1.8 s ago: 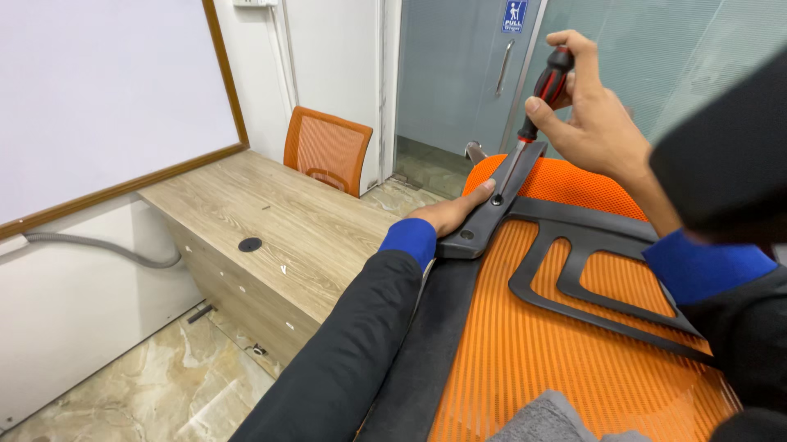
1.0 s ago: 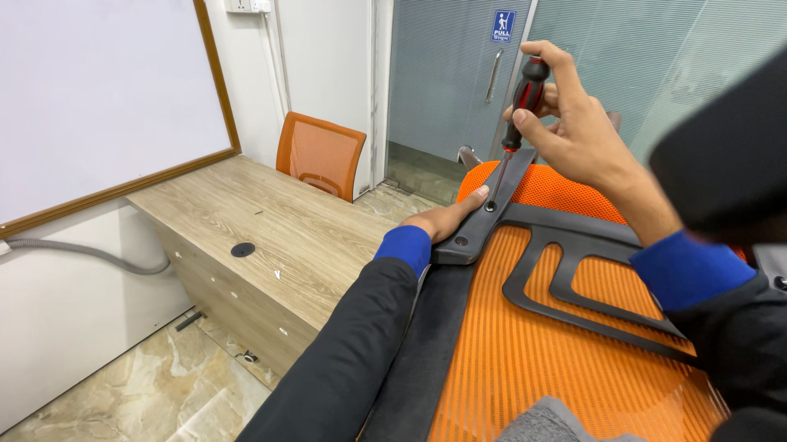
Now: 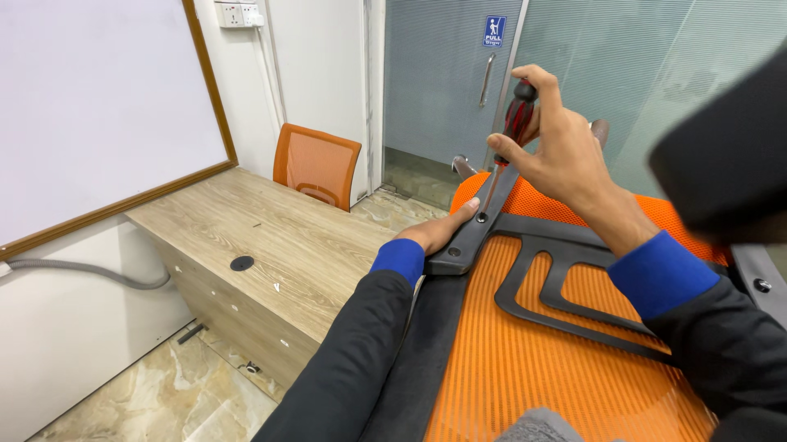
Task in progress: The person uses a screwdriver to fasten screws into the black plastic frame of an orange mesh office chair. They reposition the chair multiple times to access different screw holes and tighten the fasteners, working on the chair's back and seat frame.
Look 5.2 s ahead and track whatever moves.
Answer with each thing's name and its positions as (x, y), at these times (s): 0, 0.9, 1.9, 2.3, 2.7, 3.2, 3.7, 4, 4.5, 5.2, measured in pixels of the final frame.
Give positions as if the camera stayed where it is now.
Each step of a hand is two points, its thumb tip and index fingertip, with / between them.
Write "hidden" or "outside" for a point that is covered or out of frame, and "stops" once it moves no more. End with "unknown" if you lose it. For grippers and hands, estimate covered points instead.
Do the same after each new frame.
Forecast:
left hand: (478, 203)/(460, 227) (479, 210)/(454, 231) (477, 209)/(449, 234) stops
right hand: (495, 141)/(521, 74) (508, 138)/(523, 76) (499, 141)/(520, 75) (511, 135)/(525, 82) (510, 142)/(524, 81) (494, 142)/(529, 83) (509, 143)/(517, 81) (510, 141)/(523, 84) (503, 142)/(521, 78) (501, 139)/(521, 81)

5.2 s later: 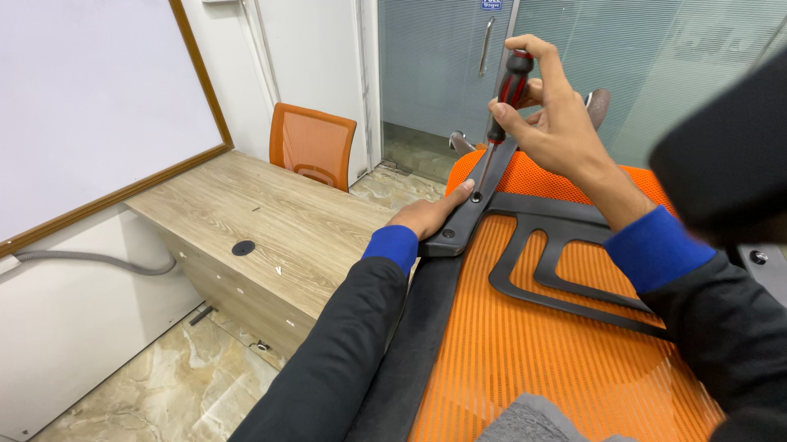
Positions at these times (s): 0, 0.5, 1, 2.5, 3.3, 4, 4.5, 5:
red and black screwdriver: (503, 115) (510, 118) (510, 116) (509, 115) (472, 145) (463, 152) (467, 153) (472, 160)
right hand: (492, 109)/(511, 45) (493, 103)/(529, 42) (500, 106)/(519, 44) (505, 111)/(521, 49) (470, 148)/(469, 71) (465, 149)/(463, 83) (459, 137)/(467, 85) (472, 80)/(506, 124)

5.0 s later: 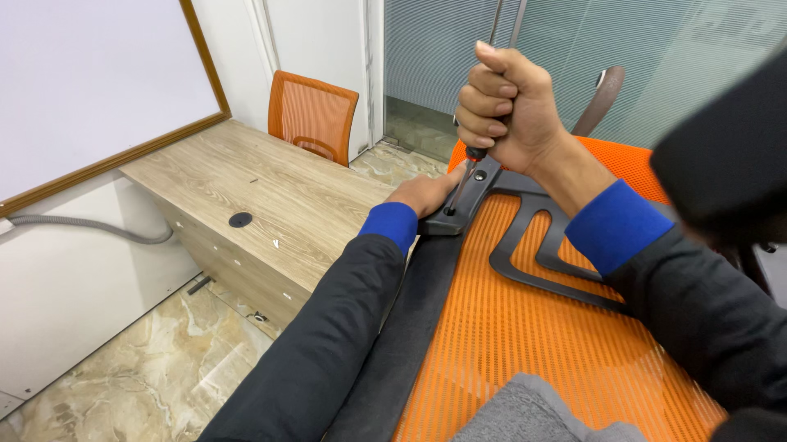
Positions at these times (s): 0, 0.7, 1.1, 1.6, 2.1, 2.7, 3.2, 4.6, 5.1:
red and black screwdriver: (481, 133) (482, 134) (478, 133) (474, 136) (472, 139) (470, 137) (493, 139) (455, 140) (461, 137)
right hand: (486, 42)/(520, 94) (542, 20)/(506, 108) (493, 47)/(511, 98) (489, 46)/(500, 101) (477, 53)/(502, 107) (486, 53)/(491, 98) (521, 50)/(531, 115) (450, 66)/(477, 106) (460, 51)/(472, 95)

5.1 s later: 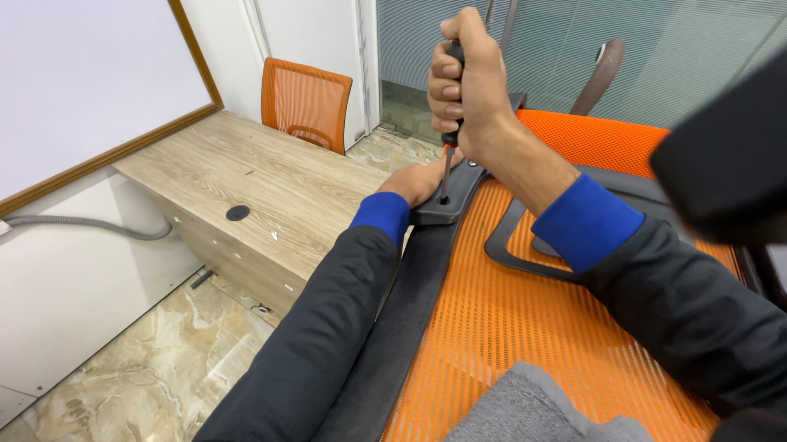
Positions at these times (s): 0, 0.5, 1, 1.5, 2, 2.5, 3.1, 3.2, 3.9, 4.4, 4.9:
red and black screwdriver: (451, 118) (474, 117) (463, 117) (477, 120) (463, 118) (466, 131) (455, 118) (459, 117) (731, 68) outside outside
orange mesh office chair with black frame and armrests: (548, 270) (547, 270) (548, 270) (548, 273) (548, 271) (549, 271) (547, 269) (547, 269) (575, 269) (571, 248) (561, 241)
left hand: (460, 152)/(425, 178) (453, 148)/(428, 174) (457, 151)/(429, 176) (457, 149)/(428, 175) (454, 151)/(427, 174) (455, 154)/(424, 177) (453, 149)/(425, 173) (453, 151)/(426, 174) (481, 150)/(441, 163) (477, 156)/(426, 166) (471, 152)/(416, 168)
right hand: (446, 23)/(461, 71) (485, 22)/(517, 78) (479, 25)/(485, 72) (489, 20)/(515, 81) (480, 24)/(487, 73) (473, 49)/(501, 103) (462, 21)/(474, 78) (469, 14)/(478, 76) outside outside outside

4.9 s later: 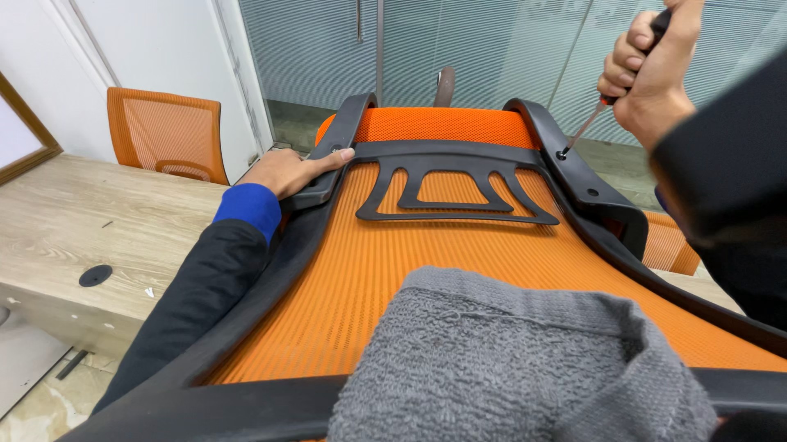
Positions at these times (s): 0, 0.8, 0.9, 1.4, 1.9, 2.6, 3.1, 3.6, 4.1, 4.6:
red and black screwdriver: (620, 83) (586, 75) (587, 75) (583, 82) (601, 88) (586, 98) (617, 87) (613, 85) (631, 119) (686, 123)
orange mesh office chair with black frame and armrests: (451, 231) (440, 219) (441, 218) (475, 244) (491, 248) (485, 256) (506, 238) (464, 245) (413, 287) (491, 273)
left hand: (347, 161)/(302, 186) (336, 207)/(332, 157) (337, 216)/(342, 194) (348, 285)/(357, 241) (347, 234)/(308, 225) (456, 341)/(369, 280) (531, 314)/(469, 260) (516, 370)/(467, 307) (449, 358)/(473, 299) (578, 304)/(571, 274)
right hand: outside/(656, 50) outside/(613, 35) outside/(615, 33) outside/(599, 35) outside/(626, 48) (621, 4)/(608, 56) outside/(625, 51) outside/(621, 44) (695, 13)/(625, 95) (775, 49)/(679, 116)

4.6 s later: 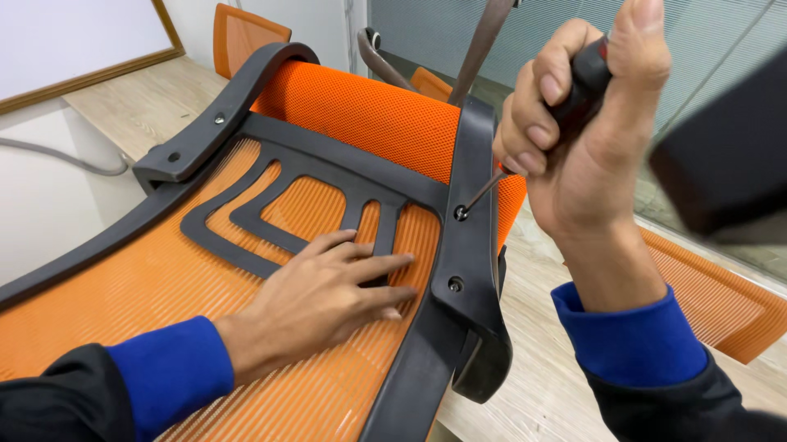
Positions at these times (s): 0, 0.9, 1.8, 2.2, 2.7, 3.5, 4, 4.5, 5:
red and black screwdriver: (544, 133) (506, 113) (504, 96) (534, 93) (527, 80) (527, 91) (518, 91) (539, 104) (514, 92)
orange mesh office chair with black frame and armrests: (307, 252) (301, 241) (293, 243) (302, 244) (299, 248) (305, 238) (313, 241) (316, 243) (307, 244)
left hand: (399, 321)/(417, 288) (460, 316)/(434, 212) (465, 320)/(459, 212) (473, 318)/(462, 208) (476, 324)/(467, 211) (474, 319)/(466, 210) stops
right hand: (663, 33)/(561, 124) outside/(493, 41) outside (528, 64)/outside (528, 8)/outside outside/(574, 30) outside/(561, 33) outside/(544, 27) outside/(554, 48)

